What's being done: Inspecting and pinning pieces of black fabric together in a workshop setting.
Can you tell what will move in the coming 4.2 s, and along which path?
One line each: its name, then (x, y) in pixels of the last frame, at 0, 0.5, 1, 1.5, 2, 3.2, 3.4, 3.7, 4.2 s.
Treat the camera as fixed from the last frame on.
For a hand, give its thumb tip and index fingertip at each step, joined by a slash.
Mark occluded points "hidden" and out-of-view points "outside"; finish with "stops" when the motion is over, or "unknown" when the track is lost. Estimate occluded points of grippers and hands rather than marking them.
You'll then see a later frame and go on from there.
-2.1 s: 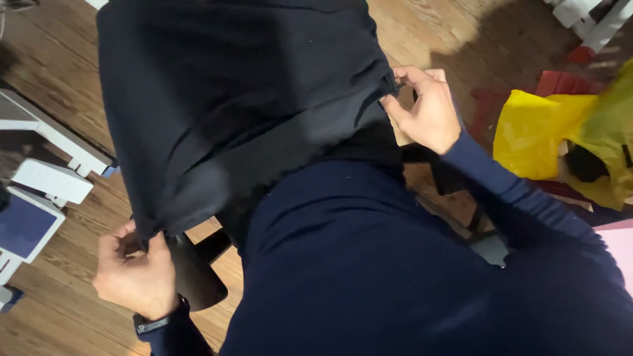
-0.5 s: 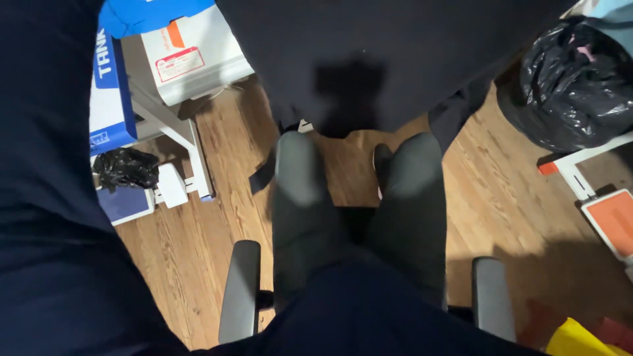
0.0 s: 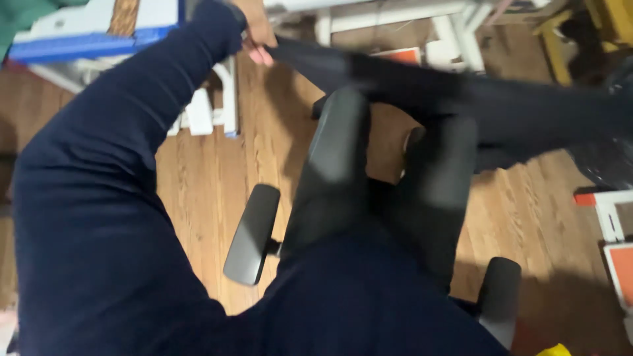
black fabric garment: (455, 104) (400, 179) (400, 171) (366, 164) (366, 150) (349, 139) (351, 138) (351, 138) (346, 140)
left hand: (274, 50)/(273, 53) (258, 169)/(251, 168) (244, 170)/(238, 172) (273, 169)/(262, 166) (277, 152)/(266, 146) (270, 160)/(260, 144) (276, 160)/(269, 145) (280, 160)/(268, 147) (275, 162)/(264, 154)

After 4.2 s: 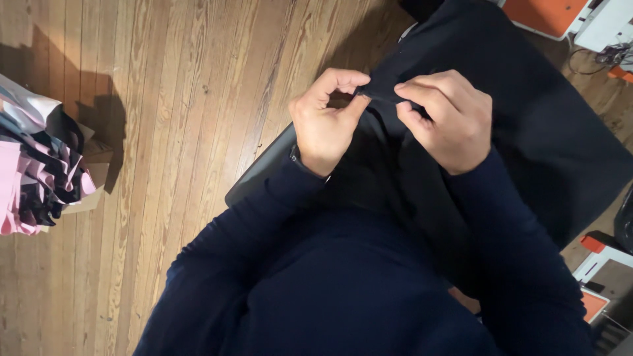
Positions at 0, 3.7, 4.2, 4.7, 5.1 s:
black fabric garment: (497, 133) (535, 80) (548, 69) (552, 72) (571, 62)
left hand: (368, 93)/(362, 77) (382, 52)/(385, 48) (391, 57)/(404, 48) (395, 47)/(407, 41) (404, 67)/(418, 54)

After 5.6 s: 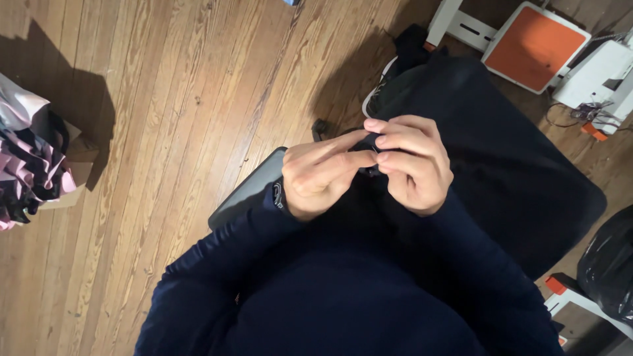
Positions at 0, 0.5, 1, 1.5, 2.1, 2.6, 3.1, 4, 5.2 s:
black fabric garment: (480, 178) (482, 176) (480, 174) (481, 171) (500, 176) (493, 199) (493, 204) (512, 209) (514, 170)
small metal sewing pin: (384, 143) (381, 147) hidden hidden (373, 192) (381, 164) (403, 146) (462, 132) hidden
left hand: (358, 161)/(369, 157) (354, 152)/(365, 151) (356, 162)/(370, 159) (359, 157)/(369, 155) (381, 123)/(394, 113) (385, 134)/(380, 111) (386, 137)/(385, 115) (406, 161)/(406, 133) (390, 161)/(395, 157)
right hand: (381, 150)/(387, 150) (395, 134)/(397, 135) (383, 143)/(387, 148) (377, 145)/(383, 146) (384, 185)/(389, 185) (391, 161)/(393, 161) (422, 143)/(418, 141) (484, 122)/(482, 126) (405, 177)/(411, 169)

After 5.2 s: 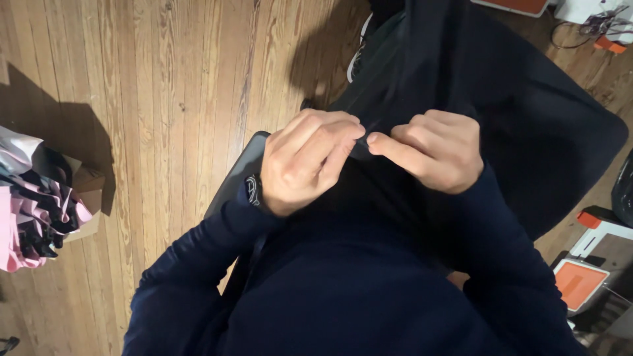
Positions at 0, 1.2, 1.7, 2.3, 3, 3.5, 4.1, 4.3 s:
black fabric garment: (490, 114) (486, 114) (485, 112) (481, 113) (485, 120) (506, 140) (482, 169) (465, 160)
small metal sewing pin: hidden (375, 142) (380, 138) (372, 133) (362, 126) (362, 114) hidden hidden
left hand: (353, 133)/(356, 128) (358, 141)/(360, 134) (356, 141)/(356, 138) (363, 145)/(360, 144) (349, 138)/(351, 133) (337, 122)/(334, 111) (327, 120)/(332, 98) (308, 103)/(318, 85)
right hand: (376, 147)/(378, 137) (376, 136)/(384, 133) (387, 131)/(393, 128) (384, 127)/(389, 127) (389, 144)/(397, 110) (415, 129)/(410, 112) (377, 139)/(376, 110) (359, 158)/(389, 117)

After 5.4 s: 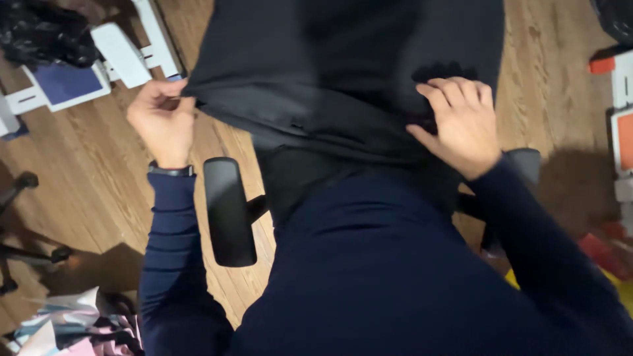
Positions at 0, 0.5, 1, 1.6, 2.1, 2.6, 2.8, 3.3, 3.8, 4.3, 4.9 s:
black fabric garment: (351, 74) (357, 73) (356, 76) (383, 44) (388, 43) (393, 42) (394, 42) (378, 98) (383, 109) (379, 120) (374, 126)
left hand: (192, 88)/(185, 87) (184, 87)/(179, 83) (194, 84)/(187, 80) (178, 43)/(175, 30) unknown
right hand: (409, 123)/(420, 86) (457, 143)/(474, 134) (442, 151)/(459, 148) (558, 109)/(583, 91) unknown

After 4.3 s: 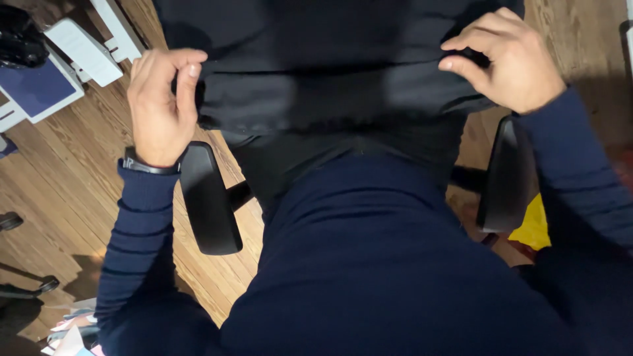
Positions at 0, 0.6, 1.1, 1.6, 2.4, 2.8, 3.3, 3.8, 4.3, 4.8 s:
black fabric garment: (336, 59) (333, 68) (325, 63) (329, 70) (345, 78) (347, 82) (340, 80) (343, 64) (318, 71) (310, 78)
left hand: (194, 67)/(199, 66) (230, 88)/(221, 68) (201, 89)/(180, 91) (223, 132)/(209, 117) (276, 84)/(284, 68) (279, 148)/(267, 126) (268, 141)/(261, 112) (221, 138)/(228, 115) (209, 135)/(181, 116) (208, 126)/(189, 126)
right hand: (444, 63)/(450, 44) (415, 71)/(440, 45) (411, 68)/(421, 35) (460, 105)/(454, 86) (460, 87)/(463, 78) (472, 144)/(468, 114) (413, 144)/(415, 113) (303, 141)/(293, 109) (261, 137)/(261, 113) (234, 139)/(240, 110)

